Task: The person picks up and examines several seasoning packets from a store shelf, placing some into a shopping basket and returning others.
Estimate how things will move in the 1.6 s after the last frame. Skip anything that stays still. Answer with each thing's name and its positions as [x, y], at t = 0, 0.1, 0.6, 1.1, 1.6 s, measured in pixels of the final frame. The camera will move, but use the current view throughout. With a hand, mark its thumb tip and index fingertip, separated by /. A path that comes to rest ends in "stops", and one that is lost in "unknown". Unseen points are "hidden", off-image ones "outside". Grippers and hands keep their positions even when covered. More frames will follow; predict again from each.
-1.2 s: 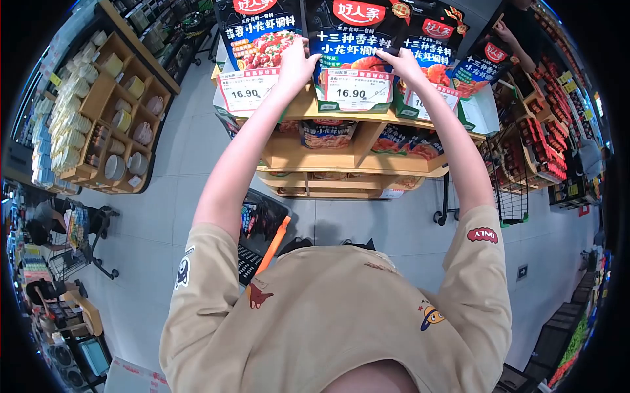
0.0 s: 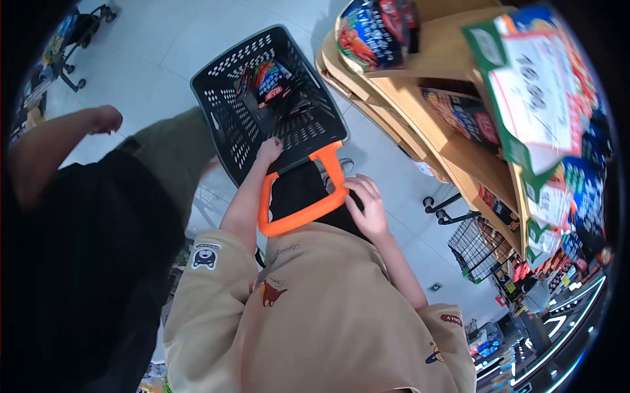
dark seasoning packet: [248, 86] [248, 86] [248, 86] [252, 88] [240, 74]
left hand: [280, 145]/[280, 144] [281, 138]/[280, 138] [269, 110]/[266, 110] [264, 112]/[264, 108] [255, 87]/[258, 85]
right hand: [349, 197]/[349, 186] [329, 194]/[330, 184] [329, 181]/[330, 192] stops

